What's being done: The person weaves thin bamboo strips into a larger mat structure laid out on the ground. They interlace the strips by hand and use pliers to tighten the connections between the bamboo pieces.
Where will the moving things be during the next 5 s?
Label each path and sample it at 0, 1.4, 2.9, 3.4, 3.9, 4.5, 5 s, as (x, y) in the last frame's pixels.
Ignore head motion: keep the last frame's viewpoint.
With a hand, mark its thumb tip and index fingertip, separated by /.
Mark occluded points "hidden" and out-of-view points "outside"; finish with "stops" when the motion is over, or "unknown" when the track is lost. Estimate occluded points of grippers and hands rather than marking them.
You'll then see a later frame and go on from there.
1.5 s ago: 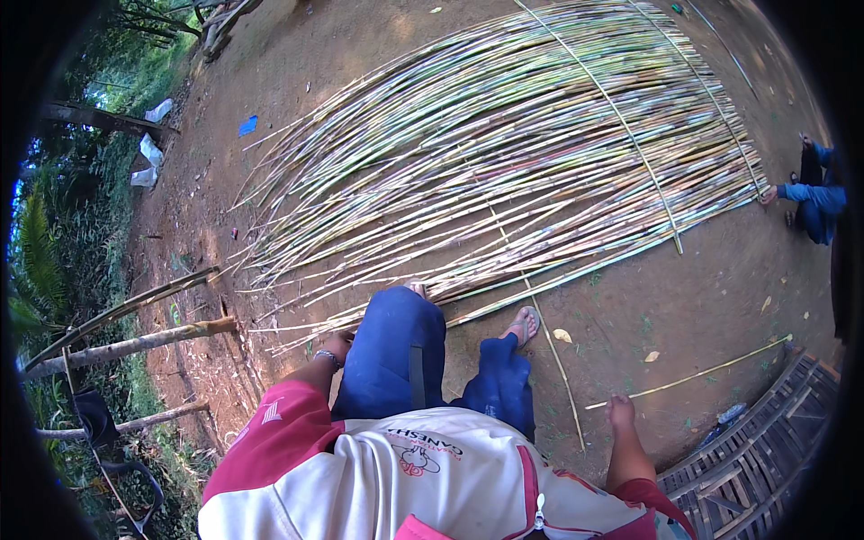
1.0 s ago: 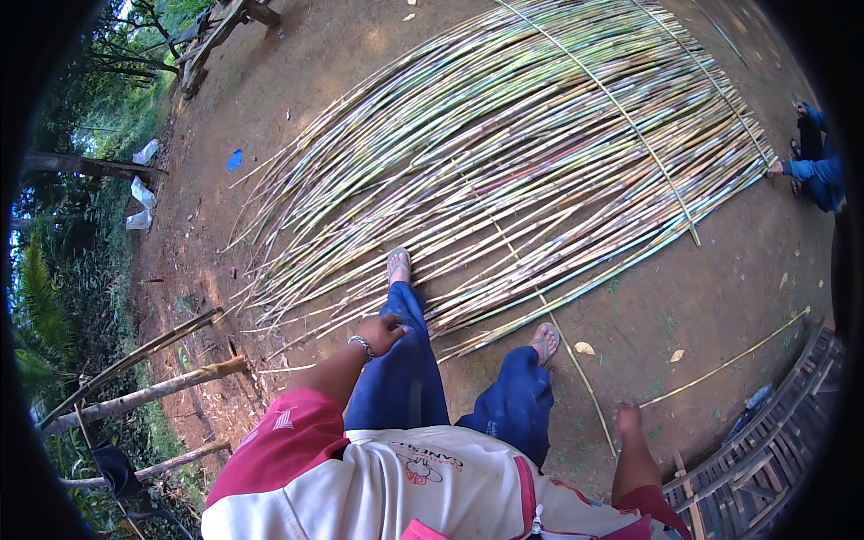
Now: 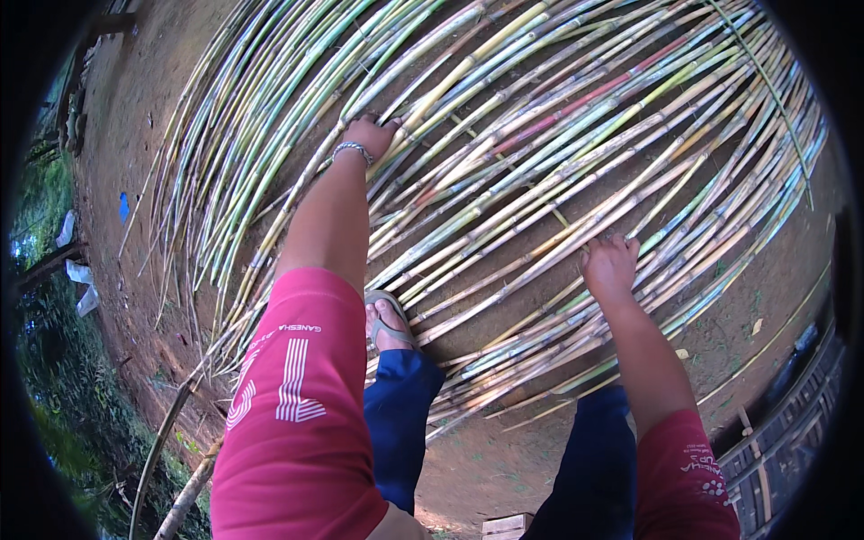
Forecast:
bunch of long bamboo canes: (473, 115) (509, 82) (461, 123) (439, 138) (428, 140) (407, 151) (394, 161)
left hand: (399, 119)/(370, 117) (410, 197)/(399, 169) (448, 201)/(393, 185) (447, 205)/(392, 185) (314, 223)/(336, 227) (284, 242)/(314, 226) (284, 244)/(312, 228)
right hand: (589, 254)/(595, 252) (471, 137)/(472, 128) (454, 160)/(487, 110) (456, 161)/(482, 119) (443, 165)/(467, 128) (401, 200)/(411, 166) (411, 216)/(413, 203)

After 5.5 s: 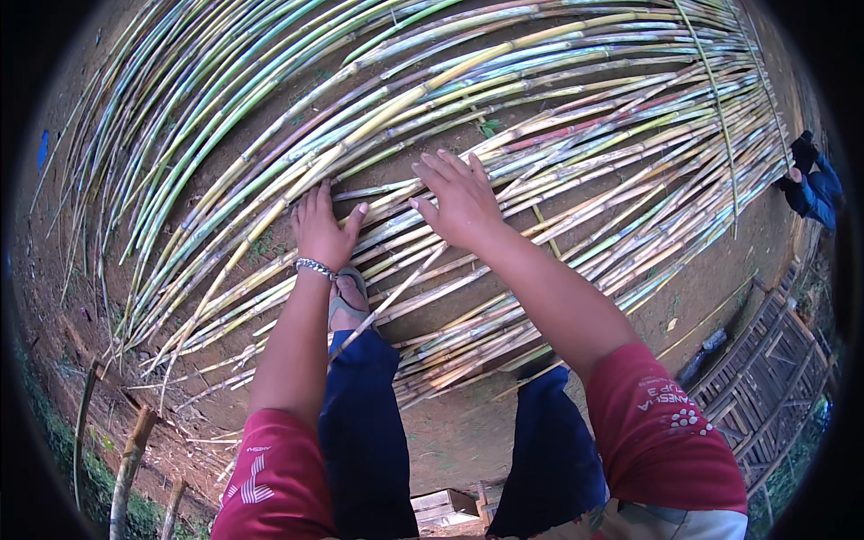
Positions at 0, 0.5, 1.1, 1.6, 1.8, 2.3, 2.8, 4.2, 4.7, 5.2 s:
thin pale bamboo cross strip: (541, 220) (541, 220) (538, 235) (543, 200) (540, 193) (554, 180) (580, 201) (566, 171) (554, 168) (567, 194)
bunch of long bamboo canes: (459, 115) (480, 124) (474, 102) (484, 95) (491, 97) (515, 77) (515, 77) (515, 77) (515, 77) (569, 92)
left hand: (360, 205)/(319, 187) (380, 180)/(335, 158) (439, 143)/(381, 125) (423, 151)/(367, 148) (422, 152)/(374, 146) (515, 223)/(515, 191) (370, 440)/(335, 433) (539, 339)/(530, 322) (534, 366)/(526, 351) (565, 368)/(556, 350)
right hand: (419, 202)/(421, 166) (602, 353)/(612, 343) (583, 351)/(588, 346) (582, 338)/(587, 330) (582, 342)/(586, 338) (586, 313)/(592, 304) (604, 325)/(607, 315) (608, 310)/(606, 301) (596, 302)/(594, 294) (592, 319)/(593, 305)

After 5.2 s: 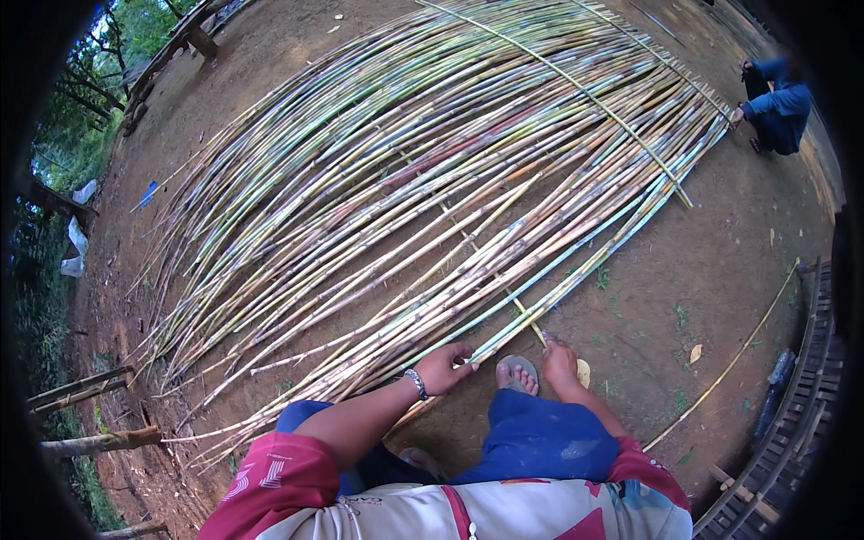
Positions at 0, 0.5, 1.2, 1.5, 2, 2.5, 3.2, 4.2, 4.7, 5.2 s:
thin yellow bamboo strip: (738, 356) (738, 356) (738, 356) (738, 356) (738, 356) (729, 348) (748, 285) (444, 191) (480, 215) (486, 207)
thin pale bamboo cross strip: (450, 216) (438, 211) (460, 234) stops
bunch of long bamboo canes: (445, 155) (436, 155) (448, 153) (471, 159) (473, 174) (446, 157) (428, 154) (440, 157) (452, 173) (452, 173)
left hand: (474, 367)/(468, 354) (453, 403)/(454, 383) (448, 395)/(451, 377) (447, 397)/(450, 383) (438, 402)/(446, 382) (436, 406)/(441, 385) (440, 403)/(446, 383) (456, 399)/(457, 379) (516, 314)/(529, 296) (511, 300)/(513, 297)
right hand: (545, 350)/(545, 337) (544, 351)/(549, 345) (543, 351)/(549, 346) (557, 373)/(568, 363) (637, 451)/(640, 455) (639, 433)/(642, 436) (610, 375)/(606, 377) (518, 318)/(525, 296) (546, 354)/(552, 344) (541, 355)/(544, 350)

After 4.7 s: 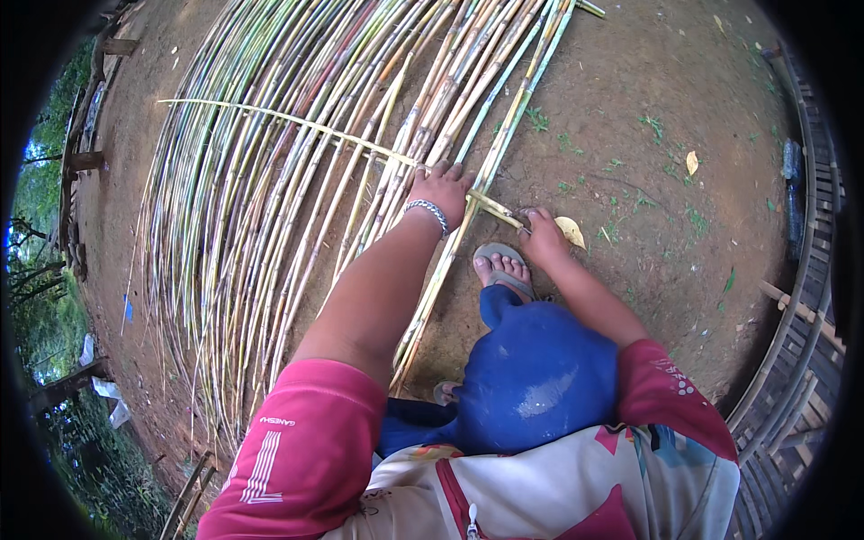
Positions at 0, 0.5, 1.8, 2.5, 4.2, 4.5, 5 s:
thin yellow bamboo strip: (337, 134) (336, 119) (330, 111) (325, 112) (303, 117) (309, 108) (314, 110)
left hand: (461, 202)/(468, 177) (450, 191)/(453, 186) (458, 262)/(447, 258) (454, 260)/(443, 257) (436, 262)/(427, 255) (458, 268)/(455, 241) (446, 281)/(466, 249)
right hand: (523, 227)/(525, 213) (519, 229)/(520, 224) (508, 222)/(516, 220) (487, 209)/(492, 203) (492, 206)/(492, 197) stops

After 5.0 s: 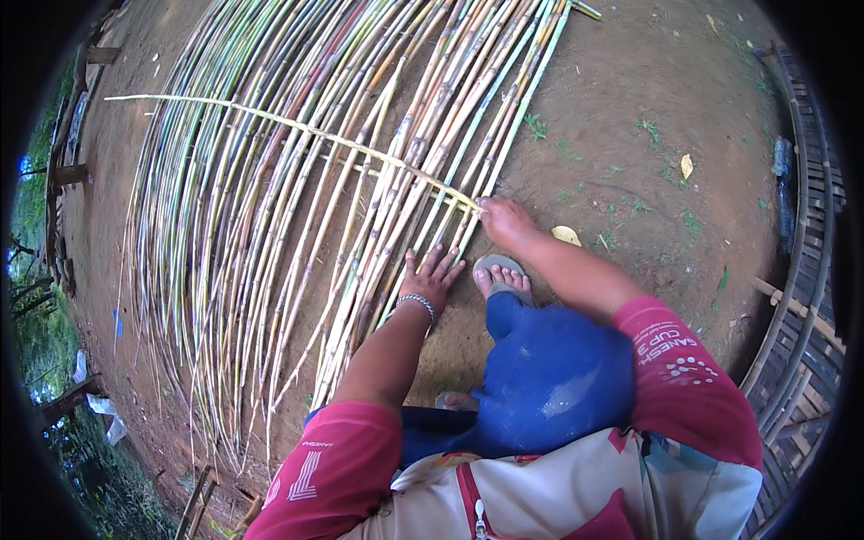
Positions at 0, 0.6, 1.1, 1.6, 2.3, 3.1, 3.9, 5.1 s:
thin yellow bamboo strip: (305, 128) (303, 133) (299, 134) (299, 135) (305, 146) (300, 140) (291, 133) hidden
bunch of long bamboo canes: (290, 115) (302, 98) (307, 104) (313, 93) (325, 88) (313, 88) (316, 74) (314, 96)
left hand: (443, 293)/(462, 260) (441, 300)/(458, 266) (445, 265)/(439, 242) (450, 282)/(447, 240) (467, 264)/(457, 228) (479, 251)/(469, 206) (468, 287)/(467, 237) (382, 191)/(359, 188)
right hand: (483, 213)/(480, 204) (481, 212)/(477, 205) (479, 212)/(477, 204) (482, 208)/(479, 207) (476, 219)/(473, 216) (478, 210)/(474, 188) (437, 198)/(433, 166) unknown

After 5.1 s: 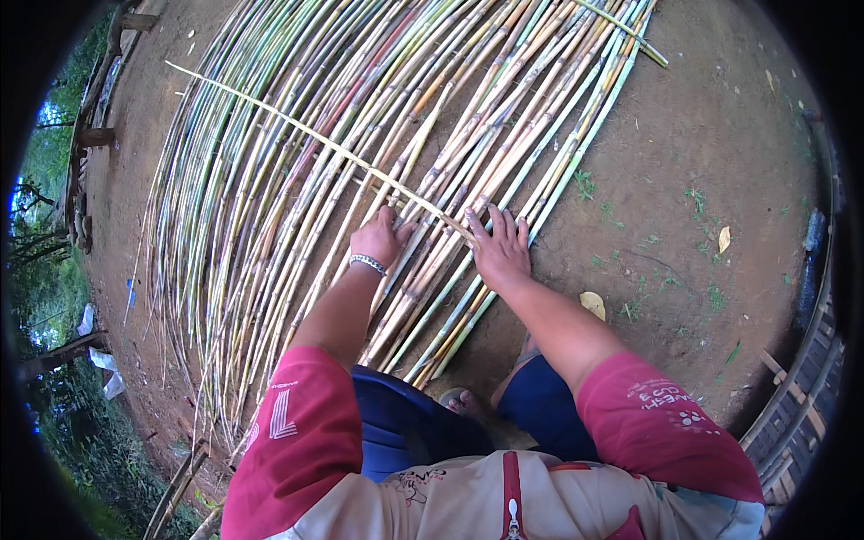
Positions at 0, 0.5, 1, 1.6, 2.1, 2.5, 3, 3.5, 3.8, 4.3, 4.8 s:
thin yellow bamboo strip: hidden (330, 144) (322, 146) (346, 160) (373, 177) (373, 179) (367, 175) (361, 172) stops
bunch of long bamboo canes: (351, 108) (352, 107) (352, 99) (390, 83) stops
left hand: (413, 226)/(390, 217) (443, 262)/(433, 220) (460, 273)/(434, 227) (471, 219)/(472, 184) (470, 218)/(478, 187) (463, 220)/(473, 190) stops

